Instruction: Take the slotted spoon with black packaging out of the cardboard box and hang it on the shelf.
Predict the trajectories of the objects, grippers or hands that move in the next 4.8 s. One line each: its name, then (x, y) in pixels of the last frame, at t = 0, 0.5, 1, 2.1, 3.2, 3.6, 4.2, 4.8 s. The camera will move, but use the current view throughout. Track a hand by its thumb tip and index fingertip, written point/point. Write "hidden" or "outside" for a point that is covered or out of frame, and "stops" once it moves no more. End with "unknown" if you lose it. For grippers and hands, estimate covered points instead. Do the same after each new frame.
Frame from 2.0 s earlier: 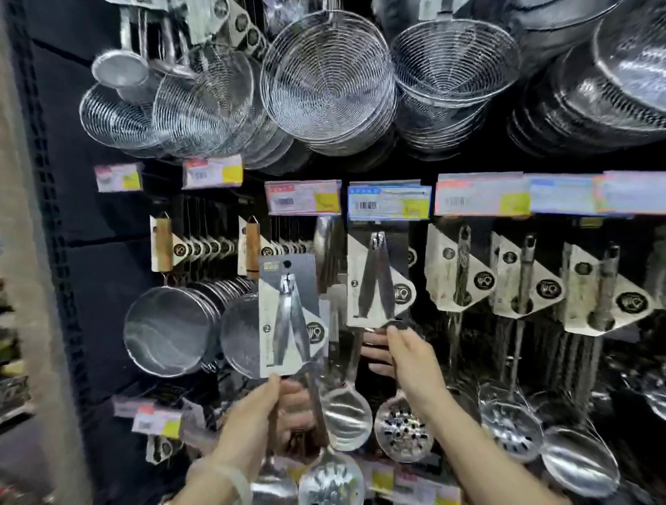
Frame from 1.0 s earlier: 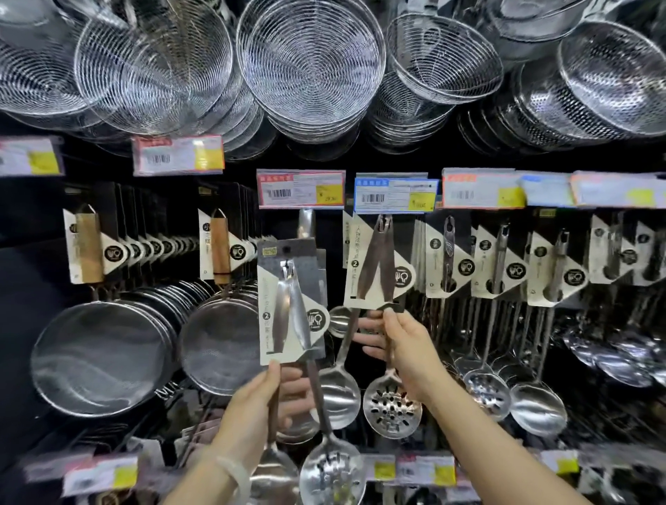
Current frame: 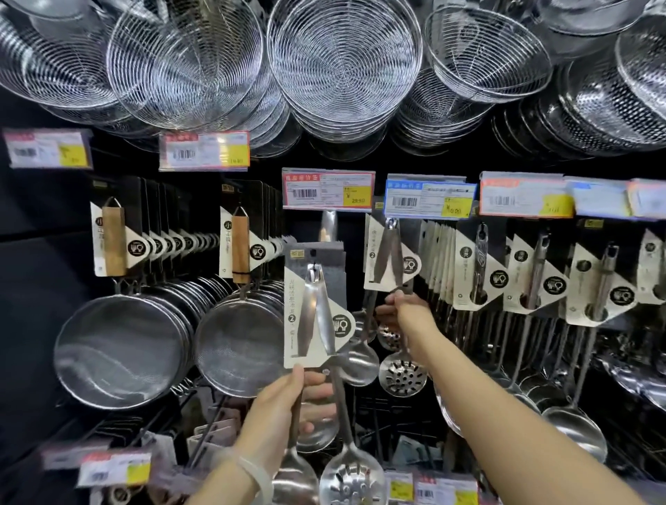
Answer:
slotted spoon and ladle set on black card: (388, 297) (382, 280) (396, 253) hidden hidden hidden hidden hidden
slotted spoon and ladle set on black card: (317, 371) (323, 382) (372, 372) (402, 334) (401, 320) (398, 311) (385, 287) (380, 279)
left hand: (304, 368)/(324, 384) (306, 385)/(326, 403) (357, 366)/(377, 384) (382, 324)/(403, 343) (382, 310)/(401, 325) (381, 308)/(393, 314) (373, 283)/(379, 301) (371, 318)/(371, 305)
right hand: (396, 294)/(386, 301) (389, 282)/(383, 296) (385, 349)/(387, 329) (414, 303)/(419, 287) (412, 298)/(435, 267) (373, 285)/(380, 245) (385, 274)/(375, 233) (384, 269)/(373, 244)

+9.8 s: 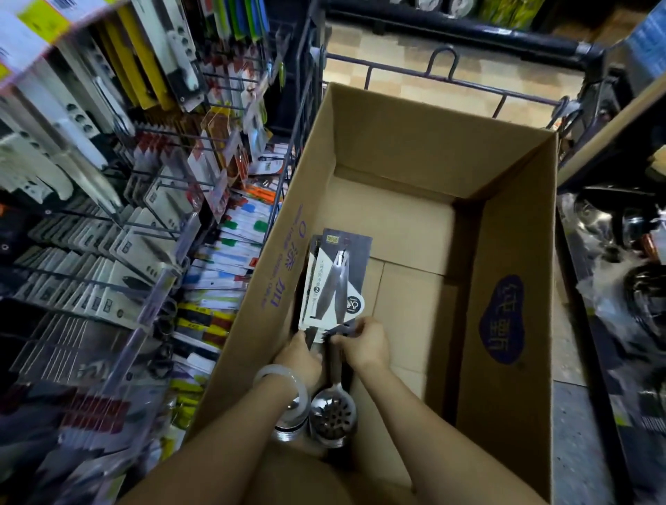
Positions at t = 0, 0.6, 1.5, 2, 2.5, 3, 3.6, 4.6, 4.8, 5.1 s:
slotted spoon and ladle set on black card: (331, 328) (301, 280) (304, 302) (281, 316) hidden hidden hidden hidden hidden hidden
slotted spoon and ladle set on black card: hidden (334, 322) (341, 325) (372, 288) hidden hidden hidden hidden hidden hidden
left hand: (316, 352)/(308, 338) (285, 301)/(303, 308) (278, 313)/(297, 323) (246, 340)/(272, 365) unknown
right hand: (335, 338)/(348, 332) (356, 305)/(359, 312) (339, 355)/(345, 361) (366, 297)/(349, 303) unknown

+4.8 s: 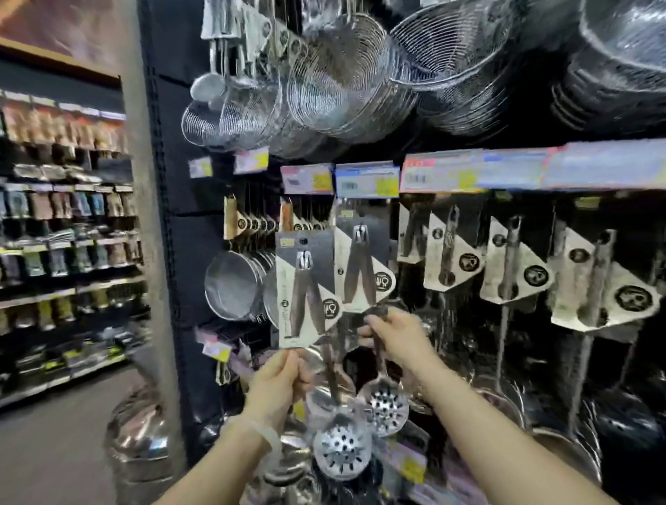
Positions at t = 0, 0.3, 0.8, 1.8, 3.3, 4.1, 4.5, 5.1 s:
slotted spoon and ladle set on black card: (309, 349) (309, 319) (314, 314) (320, 311) (319, 313) (312, 312) (322, 315) (359, 296)
slotted spoon and ladle set on black card: (362, 317) (338, 285) (330, 272) (329, 270) (323, 272) (378, 266) (391, 264) (317, 281)
left hand: (294, 352)/(312, 356) (293, 319)/(305, 322) (303, 315)/(309, 324) (306, 312)/(316, 316) (305, 311)/(314, 316) (301, 312)/(311, 316) (309, 315)/(319, 317) (352, 296)/(361, 299)
right hand: (366, 317)/(362, 320) (358, 296)/(350, 296) (363, 284)/(355, 283) (366, 283)/(357, 283) (365, 284)/(354, 286) (414, 275)/(405, 276) (413, 280)/(426, 288) (371, 263)/(373, 243)

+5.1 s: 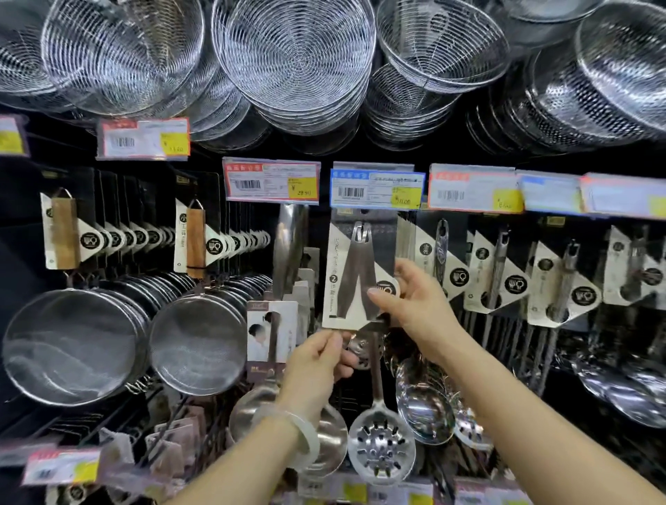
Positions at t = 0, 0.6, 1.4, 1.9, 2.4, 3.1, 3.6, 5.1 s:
left hand: (338, 334)/(355, 336) (333, 319)/(350, 321) (337, 320)/(353, 328) (337, 322)/(354, 331) (332, 333)/(353, 335) (335, 337)/(359, 349) (337, 321)/(354, 323) (333, 325)/(347, 340)
right hand: (367, 291)/(369, 266) (363, 271)/(367, 254) (366, 271)/(369, 252) (367, 277)/(368, 261) (364, 282)/(364, 272) (368, 288)/(369, 278) (369, 275)/(370, 269) (361, 231)/(392, 196)

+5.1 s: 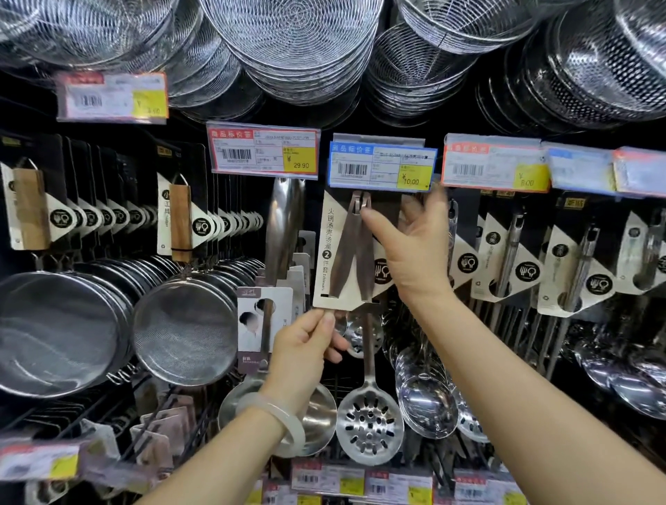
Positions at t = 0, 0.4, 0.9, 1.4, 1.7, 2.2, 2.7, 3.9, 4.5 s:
slotted spoon and ladle set on black card: (349, 314) (350, 311) (349, 305) (358, 303) (363, 303) (358, 304) (362, 279) (351, 263) hidden
left hand: (331, 313)/(347, 330) (330, 309)/(346, 324) (335, 302)/(352, 313) (339, 303)/(356, 321) (344, 305)/(360, 319) (338, 304)/(355, 313) (344, 281)/(356, 285) (366, 323)/(342, 283) outside
right hand: (364, 211)/(399, 172) (359, 209)/(363, 173) (380, 193)/(377, 165) (385, 189)/(382, 162) (385, 185)/(383, 164) (367, 193)/(368, 174) (347, 257)/(344, 212) (374, 312)/(358, 272) outside

